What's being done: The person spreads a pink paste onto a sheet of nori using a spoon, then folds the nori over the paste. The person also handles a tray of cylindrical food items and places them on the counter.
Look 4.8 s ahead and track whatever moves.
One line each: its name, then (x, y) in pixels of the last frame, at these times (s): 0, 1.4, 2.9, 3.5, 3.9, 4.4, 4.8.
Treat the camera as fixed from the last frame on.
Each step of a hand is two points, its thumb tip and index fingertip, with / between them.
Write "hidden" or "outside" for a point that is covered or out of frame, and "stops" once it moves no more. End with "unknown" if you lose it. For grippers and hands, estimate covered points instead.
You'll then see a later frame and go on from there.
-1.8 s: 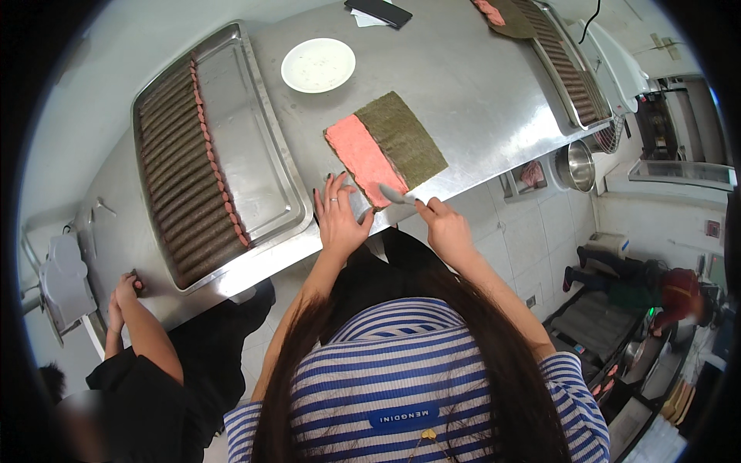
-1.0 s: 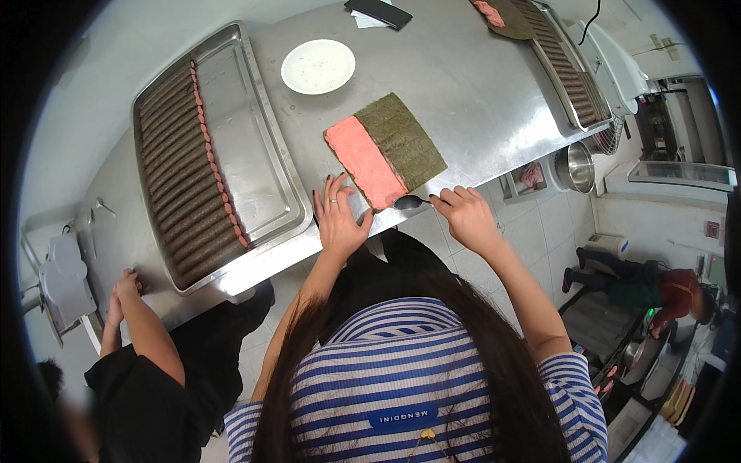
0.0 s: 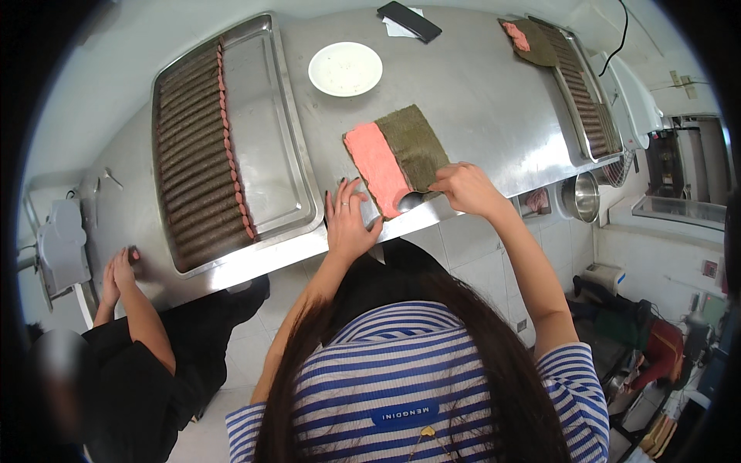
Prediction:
metal spoon: (421, 197) (526, 68) (532, 71) stops
nori sheet spread with pink paste: (395, 159) (395, 159) (399, 160) (406, 158) (405, 154) (410, 152) (412, 153)
left hand: (376, 218)/(363, 199) (355, 228)/(343, 206) (363, 209)/(363, 197) (375, 169)/(367, 156) (380, 165)/(371, 149) (373, 167)/(388, 152) (374, 159)/(389, 152)
right hand: (450, 190)/(435, 189) (520, 81)/(519, 78) (397, 218)/(396, 213) (411, 217)/(410, 211) (391, 211)/(388, 188) (391, 197)/(394, 173) (391, 187)/(394, 167)

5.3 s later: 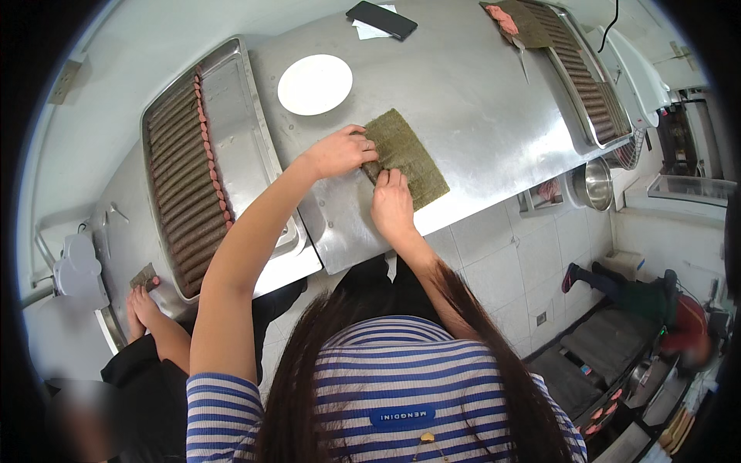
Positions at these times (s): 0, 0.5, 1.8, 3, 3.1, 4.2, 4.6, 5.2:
nori sheet spread with pink paste: (402, 161) (381, 189) (374, 196) (373, 197) (373, 197) (372, 192) (369, 185) (371, 193)
left hand: (359, 161)/(371, 157) (366, 226)/(365, 214) (355, 239)/(349, 229) (366, 235)/(360, 224) (366, 235)/(360, 224) (361, 226)/(358, 214) (358, 224)/(352, 208) (357, 229)/(351, 216)
right hand: (382, 195)/(384, 181) (391, 220)/(389, 213) (410, 215)/(404, 207) (413, 207)/(404, 198) (418, 204)/(408, 195) (420, 190)/(413, 185) (385, 206)/(377, 199) (410, 192)/(402, 186)

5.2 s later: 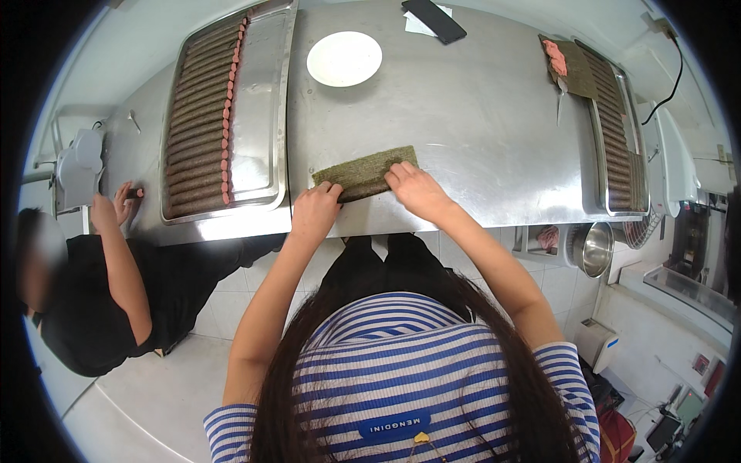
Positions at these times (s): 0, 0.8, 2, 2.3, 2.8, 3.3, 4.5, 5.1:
nori sheet spread with pink paste: (366, 177) (369, 173) (367, 169) (370, 173) (369, 169) (368, 175) (346, 139) (360, 146)
left hand: (338, 206)/(337, 192) (335, 210)/(332, 195) (345, 198)/(344, 182) (348, 195)/(347, 181) (345, 195)/(344, 177) (339, 199)/(336, 183) (345, 169)/(347, 141) (352, 169)/(351, 141)
right hand: (400, 188)/(396, 180) (364, 196)/(358, 190) (373, 188)/(369, 179) (404, 179)/(402, 172) (367, 186)/(365, 179) (402, 179)/(401, 174) (366, 150)/(367, 131) (349, 113)/(336, 100)

